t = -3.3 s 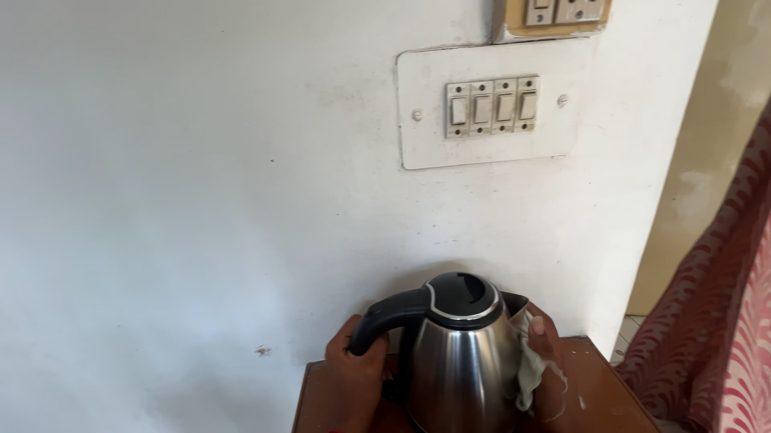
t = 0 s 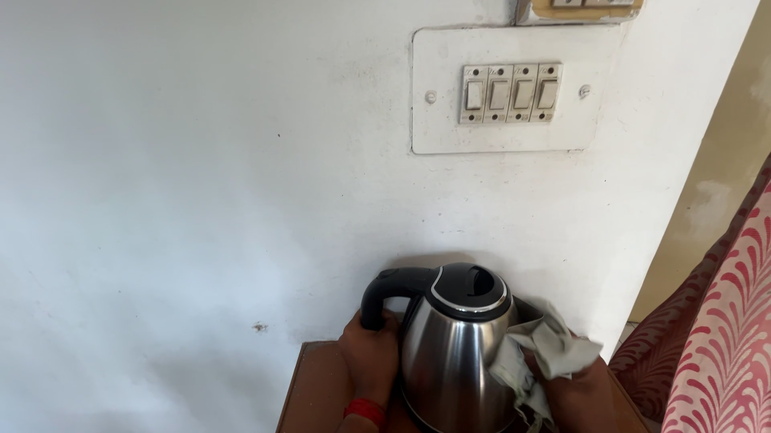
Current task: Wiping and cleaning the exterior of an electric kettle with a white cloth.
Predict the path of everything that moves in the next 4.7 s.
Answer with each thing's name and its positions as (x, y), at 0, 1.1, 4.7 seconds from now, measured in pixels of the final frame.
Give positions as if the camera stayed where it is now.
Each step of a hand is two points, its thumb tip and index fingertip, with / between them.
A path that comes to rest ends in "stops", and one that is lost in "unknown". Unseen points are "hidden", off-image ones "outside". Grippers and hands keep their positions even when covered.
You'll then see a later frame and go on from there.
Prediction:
white cloth: (542, 355) (523, 330) hidden
steel electric kettle with black handle: (458, 349) (452, 334) (449, 341)
left hand: (388, 311)/(384, 312) (386, 305)/(380, 305) (381, 293)/(349, 261)
right hand: (522, 415)/(525, 406) (521, 377)/(516, 370) unknown

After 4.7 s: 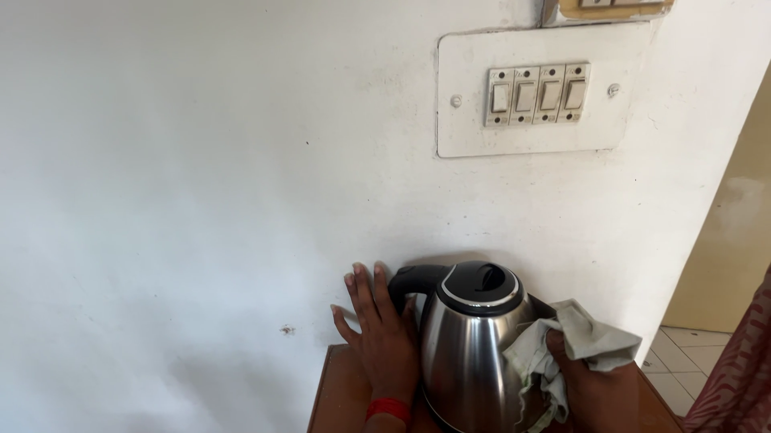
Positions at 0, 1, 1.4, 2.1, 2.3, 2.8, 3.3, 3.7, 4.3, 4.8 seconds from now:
white cloth: hidden (559, 347) (558, 350) (541, 339) (532, 333) (545, 349) (544, 342) (576, 335) (569, 343) (551, 305)

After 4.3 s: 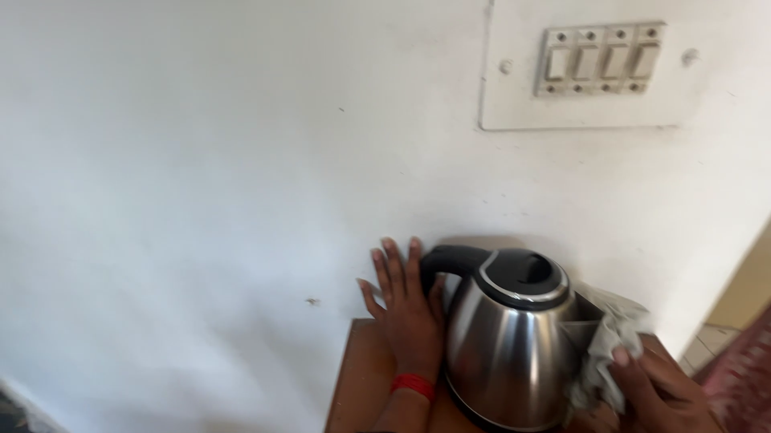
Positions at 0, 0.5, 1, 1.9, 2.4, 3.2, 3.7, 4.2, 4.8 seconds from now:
white cloth: (611, 340) (597, 300) (595, 316) (611, 347) (607, 342) (601, 331) (600, 302) (592, 340) (585, 303)
right hand: (617, 362)/(603, 349) (585, 313)/(593, 292) (582, 327)/(592, 296) (640, 349)/(620, 333) (600, 340)/(602, 326) (592, 330)/(611, 303) (617, 309)/(616, 274) (599, 307)/(587, 293) (603, 306)/(598, 279)

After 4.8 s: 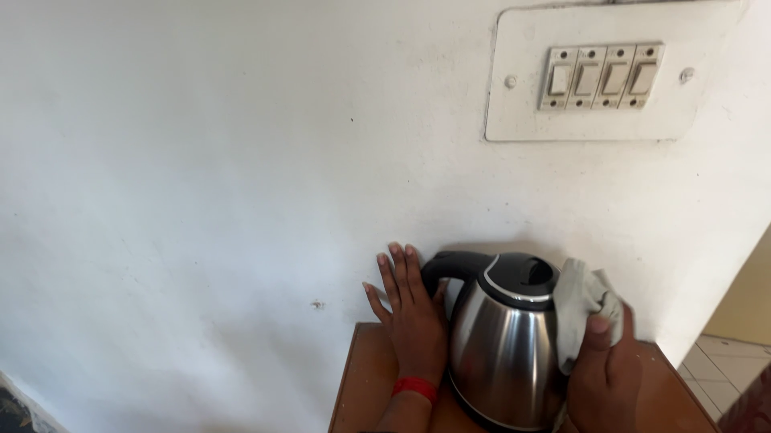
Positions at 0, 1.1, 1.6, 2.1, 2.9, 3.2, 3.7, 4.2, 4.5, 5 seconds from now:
white cloth: (583, 308) (522, 259) (531, 266) (541, 273) hidden hidden (524, 262) (566, 275) (612, 328) (603, 333)
right hand: (600, 310)/(595, 285) (514, 277)/(530, 247) unknown

